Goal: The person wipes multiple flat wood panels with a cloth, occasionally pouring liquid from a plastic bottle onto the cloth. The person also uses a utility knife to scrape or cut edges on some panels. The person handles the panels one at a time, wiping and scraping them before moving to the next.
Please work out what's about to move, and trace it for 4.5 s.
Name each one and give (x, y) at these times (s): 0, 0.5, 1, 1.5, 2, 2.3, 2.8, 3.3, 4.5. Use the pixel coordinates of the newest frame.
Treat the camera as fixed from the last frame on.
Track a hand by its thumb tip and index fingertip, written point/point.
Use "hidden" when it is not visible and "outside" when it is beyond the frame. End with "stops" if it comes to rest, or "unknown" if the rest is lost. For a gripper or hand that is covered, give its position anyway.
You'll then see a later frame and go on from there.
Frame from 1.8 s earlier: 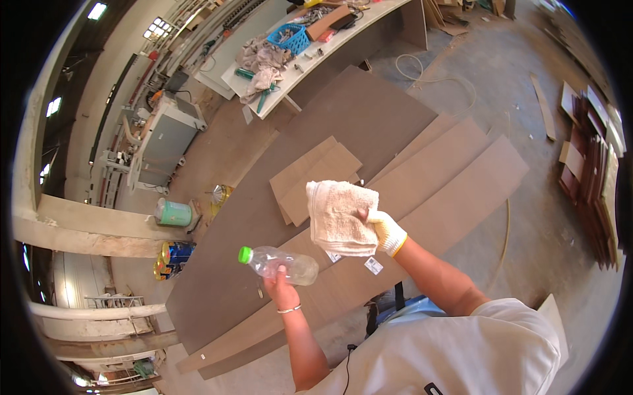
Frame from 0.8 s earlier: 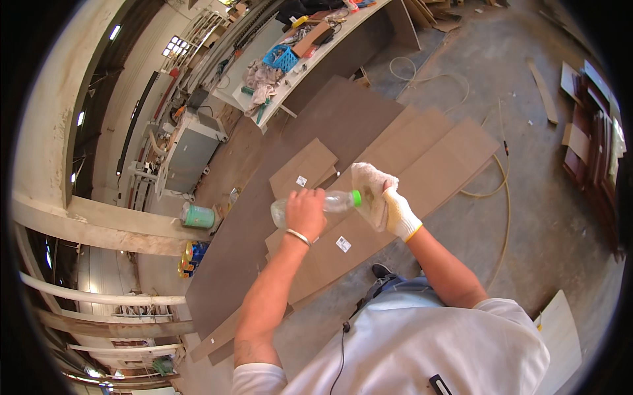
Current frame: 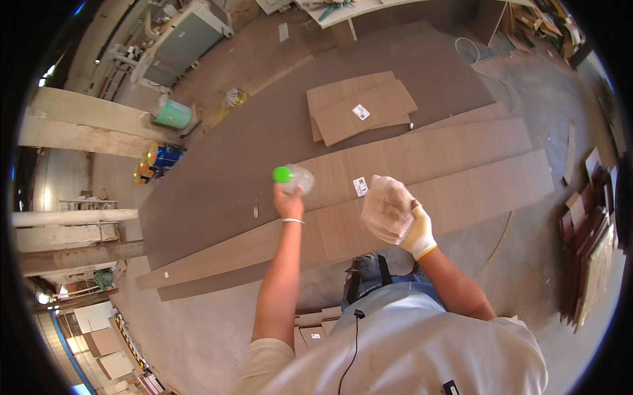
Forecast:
clear plastic bottle with green cap: (294, 180) (290, 165) stops
folded pale pink cloth: (388, 209) (504, 189) (538, 156) (532, 152) (552, 181) (542, 164) (537, 194) (498, 206) (390, 242)
left hand: (304, 184)/(290, 177) (328, 209)/(315, 196) (399, 226)/(391, 207) (453, 213)/(449, 191) (449, 213)/(447, 189) (448, 212)/(447, 188) (453, 209)/(453, 186) (451, 209)/(451, 186) (361, 224)/(358, 217)
right hand: (420, 198)/(400, 191) (491, 201)/(493, 192) (518, 162)/(521, 144) (520, 156)/(525, 144) (548, 182)/(550, 170) (530, 172)/(534, 159) (521, 206)/(525, 193) (499, 220)/(499, 210) (404, 257)/(396, 248)

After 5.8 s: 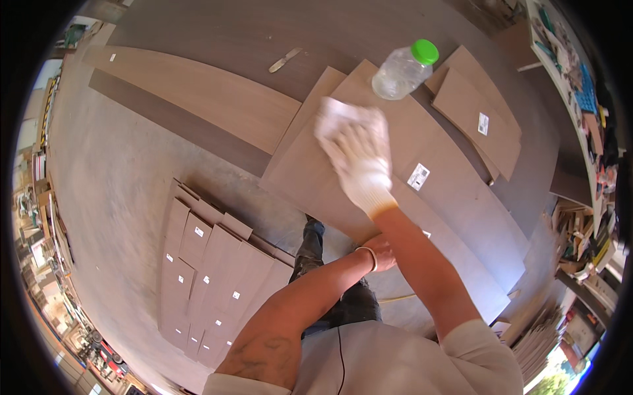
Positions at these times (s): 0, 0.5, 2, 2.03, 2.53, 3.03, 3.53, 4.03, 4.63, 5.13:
folded pale pink cloth: (351, 128) (333, 115) (337, 118) (350, 128) (325, 107) (351, 213) (381, 246) (418, 273) (330, 334) (355, 328)
long light-brown wood panel: (396, 222) (396, 222) (396, 222) (396, 222) (396, 222) (396, 222) (396, 222) (396, 222) (429, 214) (439, 201)
left hand: (403, 256)/(414, 247) (408, 255)/(422, 243) (409, 260)/(426, 242) (408, 260)/(424, 242) (421, 256)/(433, 239) (339, 205)/(347, 193) (329, 157)/(348, 138) (318, 147)/(333, 123) (405, 245)/(432, 238) (421, 217)/(430, 207)
right hand: (346, 163)/(345, 140) (322, 146)/(320, 120) (333, 150)/(336, 128) (340, 160)/(343, 139) (315, 133)/(316, 111) (331, 239)/(329, 222) (364, 265)/(368, 258) (399, 281)/(405, 274) (328, 344)/(327, 340) (357, 332)/(352, 323)

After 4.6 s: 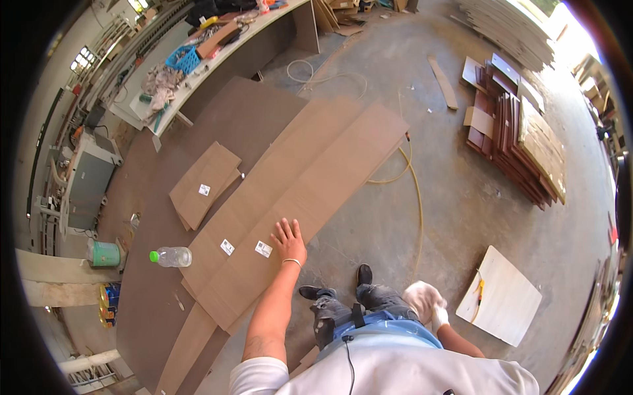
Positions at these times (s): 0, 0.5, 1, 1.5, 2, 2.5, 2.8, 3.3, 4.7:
clear plastic bottle with green cap: (172, 257) (172, 257) (172, 257) (172, 257) (172, 257) (172, 257) (172, 257) (172, 257) (233, 155)
folded pale pink cloth: (423, 299) (422, 272) (435, 229) (314, 194) (377, 125) (332, 123) (319, 122) (327, 121) (293, 171)
long light-brown wood panel: (302, 205) (272, 211) (301, 205) (308, 220) stops
left hand: (301, 244)/(293, 220) (247, 249)/(246, 240) (261, 207)/(258, 200) (289, 193)/(281, 179) (295, 197)/(279, 183) (289, 207)/(271, 196) (291, 206)/(277, 192) (266, 238)/(254, 224) (233, 165)/(236, 160)
right hand: (433, 302)/(432, 302) (425, 271)/(418, 274) (453, 236)/(449, 222) (311, 211)/(304, 197) (379, 137)/(379, 122) (326, 139)/(322, 125) (318, 131)/(307, 121) (325, 130)/(317, 125) (309, 161)/(293, 167)

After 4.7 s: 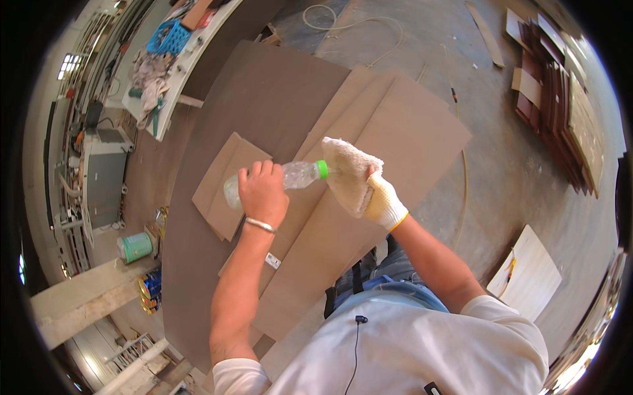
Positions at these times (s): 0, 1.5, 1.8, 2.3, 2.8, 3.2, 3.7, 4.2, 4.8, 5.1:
folded pale pink cloth: (350, 175) (398, 79) (403, 77) (431, 90) (436, 117) (410, 143) (372, 180) (399, 179) (286, 256) (269, 274)
left hand: (274, 183)/(277, 176) (333, 216)/(312, 212) (330, 215)/(310, 211) (323, 217)/(303, 211) (325, 216)/(305, 209) (330, 214)/(309, 207) (283, 275)/(266, 274) (283, 296)/(267, 292) (291, 297)/(277, 291) (311, 291)/(294, 285)
right hand: (371, 165)/(349, 167) (405, 95)/(403, 79) (407, 87)/(406, 73) (423, 109)/(420, 93) (426, 144)/(422, 133) (408, 168)/(399, 153) (378, 196)/(358, 186) (397, 202)/(386, 188) (302, 270)/(285, 265) (289, 282)/(276, 283)

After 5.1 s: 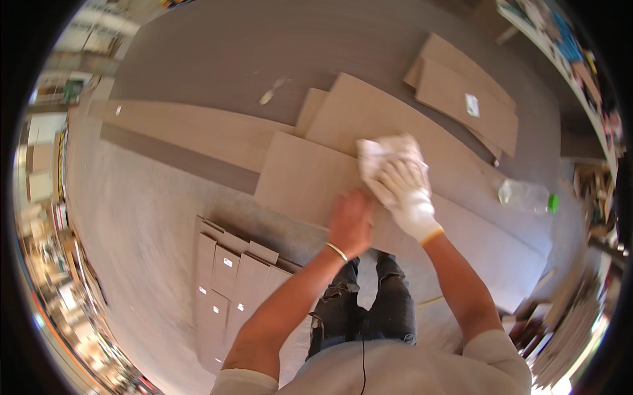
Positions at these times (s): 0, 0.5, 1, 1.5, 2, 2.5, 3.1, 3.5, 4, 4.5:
folded pale pink cloth: (391, 164) (273, 182) (286, 164) (285, 144) (280, 187) (412, 254) (347, 224) (325, 219) (496, 291) (461, 312)
long light-brown wood panel: (405, 217) (405, 217) (405, 217) (405, 217) (405, 217) (405, 217) (405, 217) (405, 217) (405, 217) (434, 209)
left hand: (366, 222)/(369, 198) (394, 235)/(397, 211) (395, 232)/(396, 215) (396, 234)/(399, 209) (400, 228)/(402, 200) (336, 231)/(341, 218) (304, 163)/(298, 126) (292, 157)/(289, 121) (311, 175)/(318, 145) (373, 228)/(393, 214)
right hand: (388, 197)/(378, 177) (270, 203)/(262, 199) (275, 179)/(268, 170) (282, 179)/(265, 170) (280, 217)/(261, 208) (412, 278)/(407, 264) (341, 243)/(341, 233) (318, 240)/(318, 225) (483, 294)/(492, 285) (470, 322)/(470, 315)

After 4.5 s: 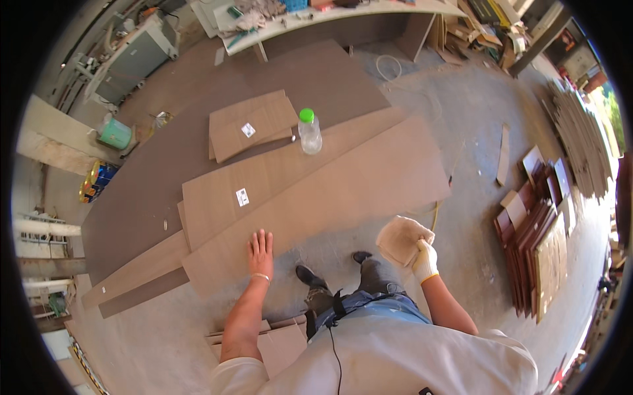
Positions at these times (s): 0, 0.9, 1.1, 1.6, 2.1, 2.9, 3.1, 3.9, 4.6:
folded pale pink cloth: (404, 241) (286, 193) (286, 193) (286, 193) (286, 193) (286, 193) (286, 193) (286, 193) (310, 201)
long light-brown wood panel: (326, 200) (339, 261) (333, 276) (338, 346) (329, 369) (322, 350) (319, 355) hidden hidden
left hand: (267, 250)/(269, 231) (349, 308)/(342, 303) (337, 322)/(332, 318) (331, 379)/(330, 377) outside (335, 369)/(336, 366) (338, 373)/(336, 372) (315, 282)/(316, 277) (319, 158)/(298, 135)
right hand: (419, 240)/(416, 235) (375, 166)/(361, 165) (366, 154)/(357, 149) (335, 307)/(329, 304) (301, 349)/(297, 349) (297, 321)/(295, 307) (306, 324)/(297, 317) (375, 228)/(369, 224) (312, 210)/(309, 202)

